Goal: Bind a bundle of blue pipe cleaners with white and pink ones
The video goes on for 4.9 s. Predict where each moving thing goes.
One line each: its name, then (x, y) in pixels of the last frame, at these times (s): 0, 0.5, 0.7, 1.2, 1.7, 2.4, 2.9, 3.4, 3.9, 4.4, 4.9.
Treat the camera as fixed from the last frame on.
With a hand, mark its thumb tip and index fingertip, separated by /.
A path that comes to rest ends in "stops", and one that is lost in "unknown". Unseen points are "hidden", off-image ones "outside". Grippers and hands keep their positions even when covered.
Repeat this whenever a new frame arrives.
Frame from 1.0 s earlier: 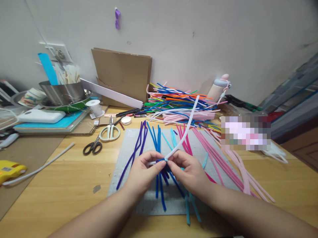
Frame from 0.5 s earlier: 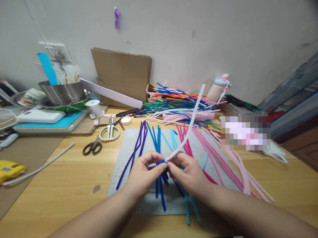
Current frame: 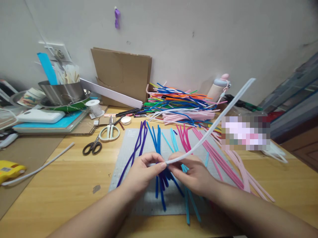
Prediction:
bundle of blue and purple pipe cleaners on a white stem: (165, 167) (167, 168) (167, 168) (166, 169) (166, 176) (167, 170) (166, 166) stops
left hand: (166, 164)/(164, 165) (169, 168)/(166, 164) (169, 167)/(165, 164) (168, 166)/(166, 168) (170, 173)/(168, 172) (167, 169)/(167, 173) (164, 167)/(164, 169) (164, 171)/(164, 173) (164, 171)/(165, 173) (163, 167)/(163, 169) (164, 168)/(163, 170)
right hand: (170, 167)/(167, 169) (169, 166)/(169, 169) (170, 166)/(170, 168) (169, 169)/(169, 170) (175, 171)/(169, 175) (169, 168)/(167, 168) (167, 164)/(168, 166) stops

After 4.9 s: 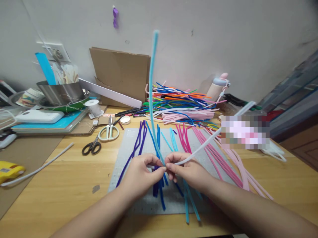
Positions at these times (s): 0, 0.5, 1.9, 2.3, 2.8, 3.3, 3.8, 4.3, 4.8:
left hand: (163, 167)/(162, 169) (164, 164)/(162, 166) (158, 163)/(161, 162) (160, 166)/(164, 164) (158, 165)/(160, 164) (158, 165)/(160, 165) (159, 164)/(161, 162) (161, 166)/(163, 164) (165, 164)/(161, 164)
right hand: (164, 164)/(166, 167) (166, 162)/(167, 165) (165, 162)/(163, 167) (163, 166)/(163, 174) (163, 164)/(162, 169) (163, 166)/(163, 171) (162, 167)/(164, 169) (162, 165)/(165, 166) (164, 162)/(165, 162)

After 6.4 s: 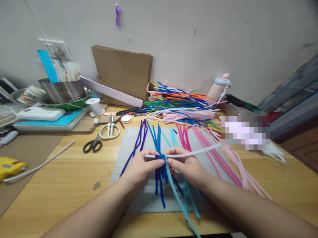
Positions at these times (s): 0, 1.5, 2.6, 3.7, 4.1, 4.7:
bundle of blue and purple pipe cleaners on a white stem: (162, 161) (159, 154) (156, 151) (158, 154) (166, 156) (167, 164)
left hand: (166, 161)/(161, 158) (165, 159)/(167, 158) (165, 158)/(165, 161) (168, 164)/(169, 167) (167, 162)/(169, 168) (162, 169)/(173, 172)
right hand: (167, 160)/(166, 159) (163, 164)/(165, 168) (163, 162)/(165, 168) (167, 156)/(165, 157) (167, 154)/(171, 160) (166, 159)/(167, 165)

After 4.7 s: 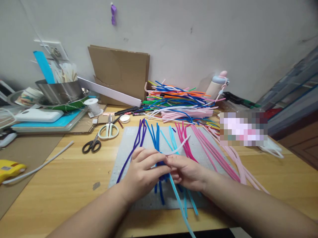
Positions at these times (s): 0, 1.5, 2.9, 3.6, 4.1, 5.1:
bundle of blue and purple pipe cleaners on a white stem: (165, 162) (188, 136) (191, 127) (185, 133) (171, 146) (167, 151)
single white pipe cleaner: hidden hidden hidden (151, 144) (122, 159) (126, 169)
left hand: (160, 167)/(171, 170) (156, 157)/(163, 148) unknown
right hand: (165, 158)/(166, 164) (189, 129)/(189, 140) (192, 123)/(188, 125) (184, 133)/(182, 134) (170, 147)/(168, 149) (164, 156)/(164, 157)

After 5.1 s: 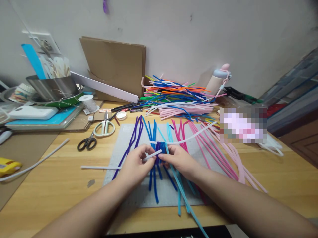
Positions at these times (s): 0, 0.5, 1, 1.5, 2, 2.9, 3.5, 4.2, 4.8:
bundle of blue and purple pipe cleaners on a white stem: (161, 149) (159, 159) (143, 144) (136, 135) (142, 142) (152, 151) stops
single white pipe cleaner: (118, 168) (117, 159) (103, 162) (99, 175) (95, 184) (98, 185) (91, 190) (90, 189) (144, 155)
left hand: (153, 158)/(155, 155) (150, 156)/(159, 152) (137, 146)/(143, 143) (140, 145)/(138, 149) (147, 150)/(144, 155) (149, 153)/(148, 153) (149, 155)/(150, 154) (151, 154)/(150, 156) (149, 157)/(151, 157)
right hand: (158, 156)/(158, 156) (158, 166)/(158, 167) (180, 153)/(162, 152) (179, 105)/(170, 106) (143, 146)/(144, 143) (149, 155)/(151, 156) (149, 156)/(149, 156) (153, 158)/(153, 158) (155, 160)/(154, 162)

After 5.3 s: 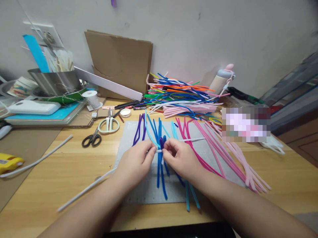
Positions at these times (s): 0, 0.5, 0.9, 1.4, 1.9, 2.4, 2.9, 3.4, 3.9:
bundle of blue and purple pipe cleaners on a white stem: (163, 144) (160, 146) (160, 146) (161, 148) (160, 148) (160, 150) stops
single white pipe cleaner: (110, 172) (112, 175) (113, 175) (112, 174) (112, 175) (113, 174) (109, 179) stops
left hand: (156, 149)/(156, 154) (155, 152)/(156, 154) (154, 148)/(156, 142) (154, 148)/(156, 144) (154, 150)/(155, 145) (156, 149)/(157, 141) (158, 151)/(157, 151) (158, 152)/(160, 154) (158, 152)/(158, 156)
right hand: (165, 151)/(166, 153) (162, 153)/(163, 155) (166, 145)/(167, 144) (162, 148)/(159, 140) (161, 149)/(161, 146) (161, 148)/(160, 146) (162, 148)/(161, 146) (161, 150)/(161, 148) (162, 150)/(161, 150)

